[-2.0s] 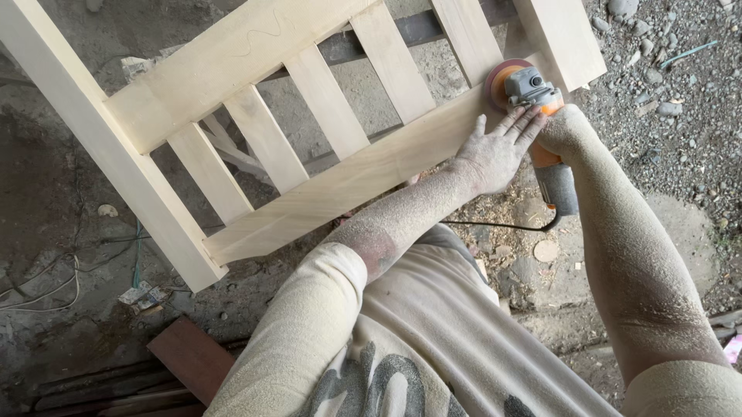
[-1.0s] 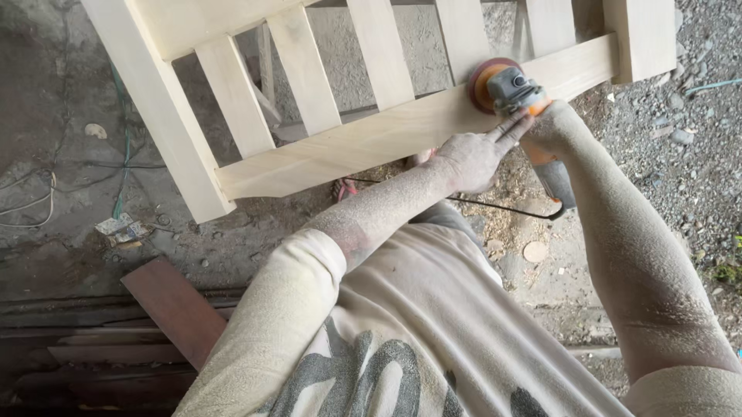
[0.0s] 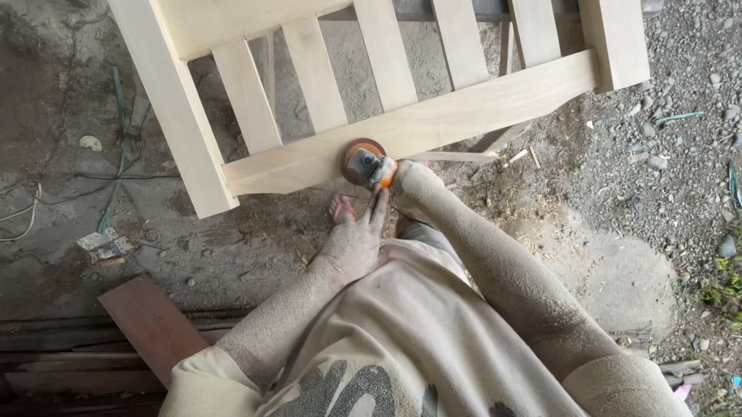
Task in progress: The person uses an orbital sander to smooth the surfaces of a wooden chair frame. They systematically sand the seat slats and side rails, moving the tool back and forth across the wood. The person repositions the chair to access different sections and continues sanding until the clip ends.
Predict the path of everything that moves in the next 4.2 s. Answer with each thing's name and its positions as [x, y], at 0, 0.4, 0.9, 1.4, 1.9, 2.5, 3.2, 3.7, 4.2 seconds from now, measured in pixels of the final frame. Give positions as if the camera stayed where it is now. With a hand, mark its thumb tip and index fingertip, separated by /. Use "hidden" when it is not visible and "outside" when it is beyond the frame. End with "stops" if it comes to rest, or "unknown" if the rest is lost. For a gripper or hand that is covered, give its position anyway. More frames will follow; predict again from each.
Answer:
orange and grey corded disc sander: [383, 176] [490, 159] [397, 162] [398, 161] [468, 145] [363, 159] [595, 113] [366, 174] [220, 202]
left hand: [384, 243]/[382, 186] [463, 201]/[489, 162] [383, 211]/[384, 170] [401, 234]/[384, 173] [457, 192]/[466, 133] [363, 227]/[350, 168] [382, 229]/[380, 225] [263, 171]/[267, 165] [157, 92]/[124, 30]
right hand: [393, 197]/[398, 179] [488, 174]/[486, 165] [395, 173]/[399, 170] [397, 173]/[405, 167] [462, 144]/[473, 144] [365, 169]/[375, 167] [565, 109]/[573, 102] [339, 184]/[367, 179] [194, 209]/[227, 210]

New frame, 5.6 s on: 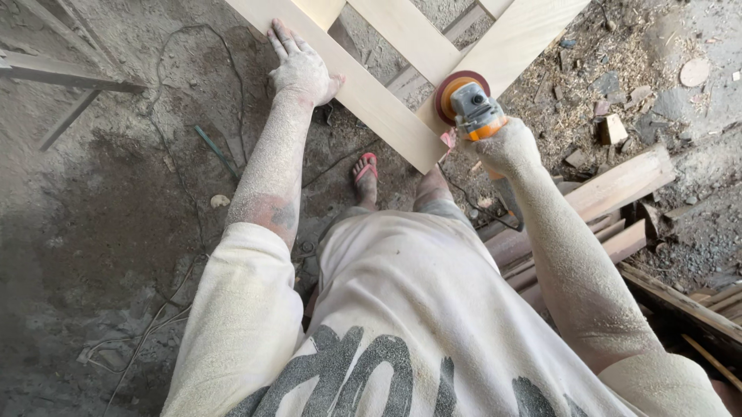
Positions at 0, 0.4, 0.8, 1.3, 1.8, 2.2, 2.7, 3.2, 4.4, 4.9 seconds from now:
orange and grey corded disc sander: [483, 131] [469, 137] [521, 102] [507, 92] [536, 77] [503, 112] [517, 104] [461, 126] [455, 126] [542, 103]
left hand: [345, 80]/[295, 33] [344, 76]/[297, 36] [341, 76]/[293, 34] [341, 75]/[298, 38] [340, 77]/[295, 36] [341, 79]/[292, 35] [343, 79]/[295, 33] [342, 78]/[294, 32] [339, 76]/[302, 36] [340, 83]/[302, 47]
right hand: [460, 147]/[481, 140] [452, 154]/[471, 141] [496, 120]/[519, 109] [480, 107]/[497, 96] [505, 87]/[524, 77] [485, 135]/[499, 122] [491, 119]/[508, 108] [440, 144]/[456, 129] [443, 141]/[459, 124] [518, 123]/[535, 115]

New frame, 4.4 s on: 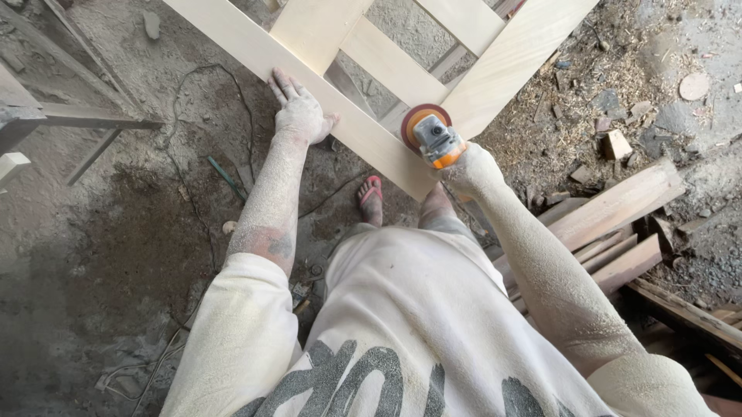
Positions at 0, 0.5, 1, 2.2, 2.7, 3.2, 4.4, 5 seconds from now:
orange and grey corded disc sander: [444, 156] [526, 131] [503, 117] [463, 163] [450, 164] [519, 89] [492, 132] [498, 133]
right hand: [433, 171]/[449, 154] [505, 151]/[521, 143] [485, 135]/[501, 127] [444, 182]/[461, 170] [432, 181]/[447, 167] [503, 115]/[516, 98] [471, 154]/[484, 139] [469, 151]/[487, 143]

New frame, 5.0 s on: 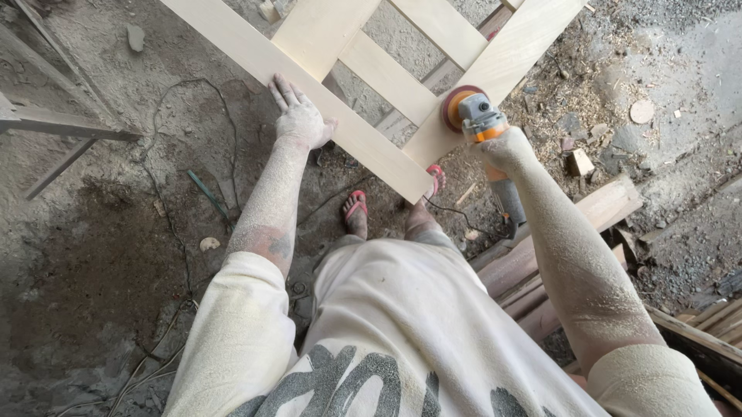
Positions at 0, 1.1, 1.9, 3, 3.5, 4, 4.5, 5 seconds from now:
orange and grey corded disc sander: [488, 136] outside [533, 90] [531, 88] outside outside outside outside
left hand: [334, 120]/[300, 88] [448, 159]/[419, 127] [443, 157]/[420, 126] [457, 186]/[428, 161] [378, 253]/[363, 258] [367, 139]/[355, 145] [377, 130]/[364, 146] [388, 133]/[369, 148]
right hand: [462, 152]/[478, 146] outside [552, 115]/[547, 94] [511, 105]/[529, 81] outside outside outside outside

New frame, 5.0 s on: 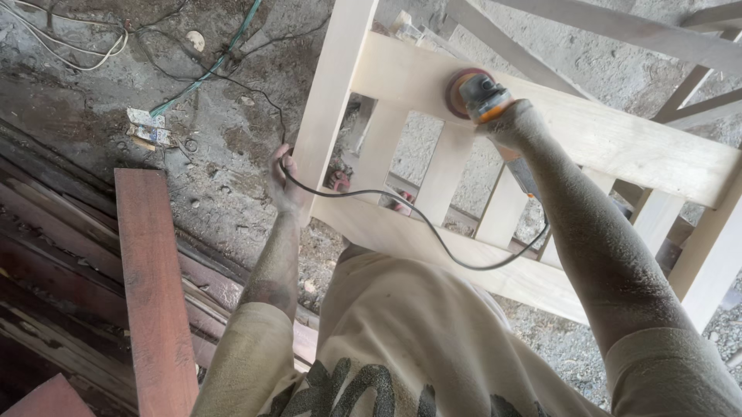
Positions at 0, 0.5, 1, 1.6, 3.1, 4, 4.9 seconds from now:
orange and grey corded disc sander: [492, 114] [434, 96] [460, 114] [642, 186] [583, 171] [683, 208] [719, 205]
left hand: [288, 160]/[284, 150] [289, 165]/[285, 146] [283, 178]/[280, 163] [395, 220]/[372, 190] [368, 220]/[343, 187] [569, 381]/[592, 311] outside
right hand: [475, 136]/[492, 118] [421, 119]/[439, 99] [461, 142]/[474, 131] [618, 198]/[635, 190] [562, 185]/[582, 181] [655, 209]/[667, 212] [697, 197]/[723, 198]

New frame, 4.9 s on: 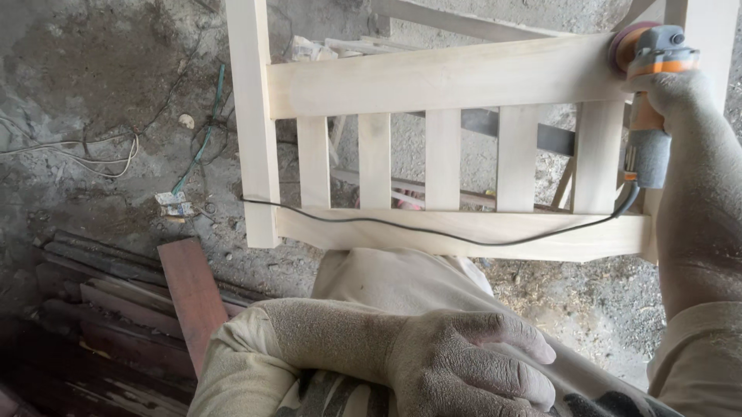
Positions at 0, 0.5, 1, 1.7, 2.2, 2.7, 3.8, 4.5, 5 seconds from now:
orange and grey corded disc sander: [654, 90] [511, 77] [343, 95] [258, 100] [257, 133] [263, 103] [276, 100] [308, 114] [285, 119]
left hand: outside [400, 409]/[411, 400] [107, 365]/[126, 359] outside outside outside [298, 170]/[264, 120] [324, 174]/[289, 128] [314, 172]/[274, 133]
right hand: [625, 92]/[659, 81] [491, 85]/[517, 79] [326, 105]/[349, 95] [235, 97]/[263, 95] [233, 137]/[260, 135] [239, 103]/[265, 100] [265, 109]/[291, 107] [288, 122]/[302, 114] [264, 127]/[281, 118]

